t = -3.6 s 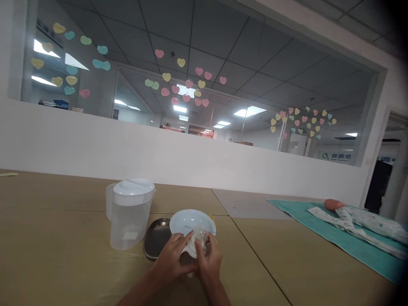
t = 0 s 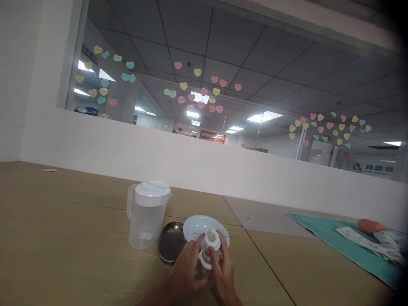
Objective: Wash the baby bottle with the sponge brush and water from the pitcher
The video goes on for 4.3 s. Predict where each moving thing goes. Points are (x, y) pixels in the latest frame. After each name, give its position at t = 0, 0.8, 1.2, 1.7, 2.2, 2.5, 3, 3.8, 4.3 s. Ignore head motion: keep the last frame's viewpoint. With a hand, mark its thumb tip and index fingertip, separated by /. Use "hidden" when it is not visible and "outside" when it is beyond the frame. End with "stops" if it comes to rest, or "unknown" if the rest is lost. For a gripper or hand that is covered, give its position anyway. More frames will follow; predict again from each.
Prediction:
white bottle collar ring: (213, 241) (227, 223) (219, 234) (213, 240) (226, 234) (225, 236) (225, 236) (223, 240) (217, 244)
translucent silicone nipple: (213, 235) (227, 216) (218, 230) (212, 236) (229, 232) (228, 235) (224, 236) (214, 239) hidden
left hand: (205, 273)/(205, 236) (206, 273)/(207, 236) (208, 272)/(208, 238) (208, 274)/(209, 240) (209, 272)/(209, 239) (209, 272)/(210, 239) (210, 272)/(210, 238) (210, 275)/(209, 238) (160, 219)/(145, 211)
right hand: (213, 248)/(216, 233) (226, 226)/(228, 221) (216, 236)/(221, 227) (209, 240)/(211, 235) (221, 232)/(224, 229) (219, 234)/(223, 232) (224, 236)/(222, 230) (220, 238)/(225, 224) (215, 239)/(215, 243)

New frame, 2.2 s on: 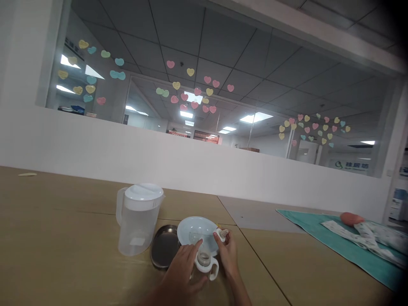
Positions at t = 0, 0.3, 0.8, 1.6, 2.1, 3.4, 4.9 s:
clear plastic pitcher: (139, 219) (139, 219) (139, 219) (139, 219) (140, 220) (154, 217) (157, 209)
white bottle collar ring: (221, 235) (220, 237) (220, 237) (218, 242) (212, 247) (205, 249) (205, 249)
translucent silicone nipple: (224, 233) (223, 236) (219, 237) (209, 241) hidden hidden hidden
left hand: (204, 276)/(204, 242) (204, 276)/(204, 241) (204, 276)/(204, 241) (205, 279)/(204, 241) (152, 224)/(137, 216) (167, 226)/(150, 210) (165, 223)/(137, 211)
right hand: (216, 234)/(218, 231) (214, 235)/(217, 233) (218, 238)/(217, 231) (215, 240)/(220, 225) (210, 241)/(210, 245) (212, 255)/(209, 265) (213, 252)/(210, 264)

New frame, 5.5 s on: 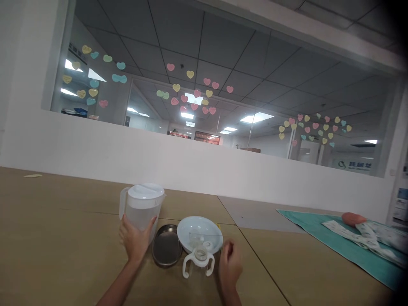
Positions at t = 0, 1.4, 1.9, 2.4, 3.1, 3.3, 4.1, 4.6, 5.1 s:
yellow sponge brush with green handle: (219, 226) (228, 238) (231, 228) (217, 225) (206, 232) (207, 230) (209, 229) (204, 238) (201, 243)
translucent silicone nipple: hidden hidden (188, 232) (190, 236) (187, 227) (190, 229) (185, 226) (183, 221) (175, 214)
left hand: (154, 215)/(124, 213) (195, 242)/(194, 243) (192, 238)/(193, 226) (191, 225)/(181, 212) (193, 228)/(185, 225) (194, 231)/(188, 229) (189, 223)/(184, 227) (186, 223)/(181, 226) (176, 216)/(167, 220)
right hand: (228, 245)/(227, 244) (229, 248)/(230, 244) (235, 243)/(232, 244) (226, 241)/(223, 245) (216, 244)/(218, 247) (218, 243)/(219, 247) (218, 243)/(217, 247) (224, 242)/(221, 249) (224, 244)/(221, 249)

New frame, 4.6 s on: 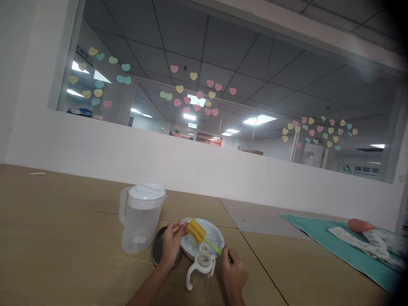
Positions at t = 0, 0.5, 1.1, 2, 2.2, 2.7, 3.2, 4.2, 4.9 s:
yellow sponge brush with green handle: (205, 241) (202, 246) (216, 232) (208, 243) (207, 245) (205, 242) (203, 243) (211, 238) (212, 237)
clear bottle cap: (193, 241) (193, 241) (193, 241) (190, 243) (189, 244) (189, 243) (187, 236) (181, 225) (167, 230)
translucent silicone nipple: (184, 223) (176, 216) (170, 229) hidden hidden hidden hidden hidden hidden
left hand: (187, 225)/(182, 228) (177, 217)/(168, 221) (170, 229)/(172, 230) (194, 242)/(193, 239) (195, 243)/(193, 242) (195, 244)/(196, 240) (188, 233)/(192, 223) (183, 228)/(181, 217) (165, 237)/(168, 233)
right hand: (225, 246)/(222, 253) (226, 248)/(223, 254) (230, 246)/(227, 253) (227, 247)/(226, 254) (228, 247)/(225, 254) (219, 245)/(219, 249) (223, 241)/(221, 252) (232, 242)/(229, 253) (233, 245)/(231, 254)

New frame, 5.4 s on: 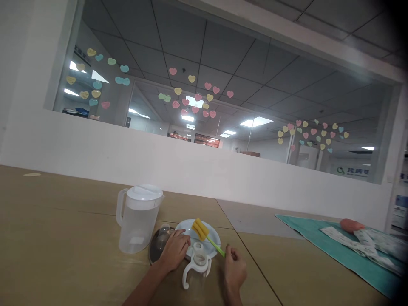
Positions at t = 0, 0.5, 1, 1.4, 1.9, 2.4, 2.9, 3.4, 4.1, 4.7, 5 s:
yellow sponge brush with green handle: (208, 238) (210, 237) (207, 240) (207, 239) (212, 236) (212, 237) (210, 237) (213, 236) (210, 236) (202, 243) (204, 242)
white bottle collar ring: (198, 247) (198, 247) (198, 247) (198, 247) (198, 247) (198, 247) (198, 247) (193, 243) (188, 237) (175, 227) (167, 240)
thin bottle straw with white weight: hidden (187, 238) (188, 230) (187, 233) (185, 237) (170, 250) hidden hidden hidden hidden (170, 251)
left hand: (186, 242)/(192, 246) (187, 238)/(191, 238) (183, 229)/(183, 228) (185, 234)/(190, 229) (178, 234)/(188, 234) (164, 238)/(168, 245) (189, 239)/(193, 241) unknown

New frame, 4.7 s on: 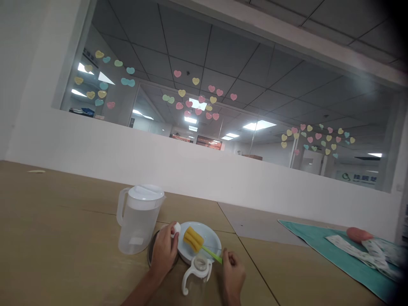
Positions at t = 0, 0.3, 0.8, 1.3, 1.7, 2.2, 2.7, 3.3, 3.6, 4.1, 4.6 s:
baby bottle with white handles: (198, 273) (198, 273) (198, 273) (198, 273) (203, 273) (189, 243) (177, 234) (187, 239) (174, 227) (192, 249) (205, 277)
yellow sponge brush with green handle: (202, 247) (205, 245) (201, 250) (202, 250) (208, 244) (217, 239) (206, 246) (200, 251) (213, 242) hidden hidden
white bottle collar ring: (176, 229) (167, 242) (165, 244) (163, 248) (161, 251) stops
left hand: (176, 234)/(177, 225) (165, 239)/(170, 228) (166, 236)/(169, 232) (163, 242)/(171, 233) (205, 270)/(205, 261) (196, 247)/(189, 228) (184, 239)/(186, 224) (189, 246)/(200, 237) (176, 234)/(188, 227) (198, 252)/(190, 232) (215, 293)/(210, 255)
right hand: (225, 248)/(225, 265) (228, 248)/(226, 262) (226, 250)/(223, 263) (226, 250)/(224, 263) (232, 249)/(229, 263) (237, 252)/(234, 262) (232, 252)/(229, 265) (220, 254)/(218, 264) (239, 255)/(234, 264) (229, 257)/(225, 258) (215, 263)/(216, 256)

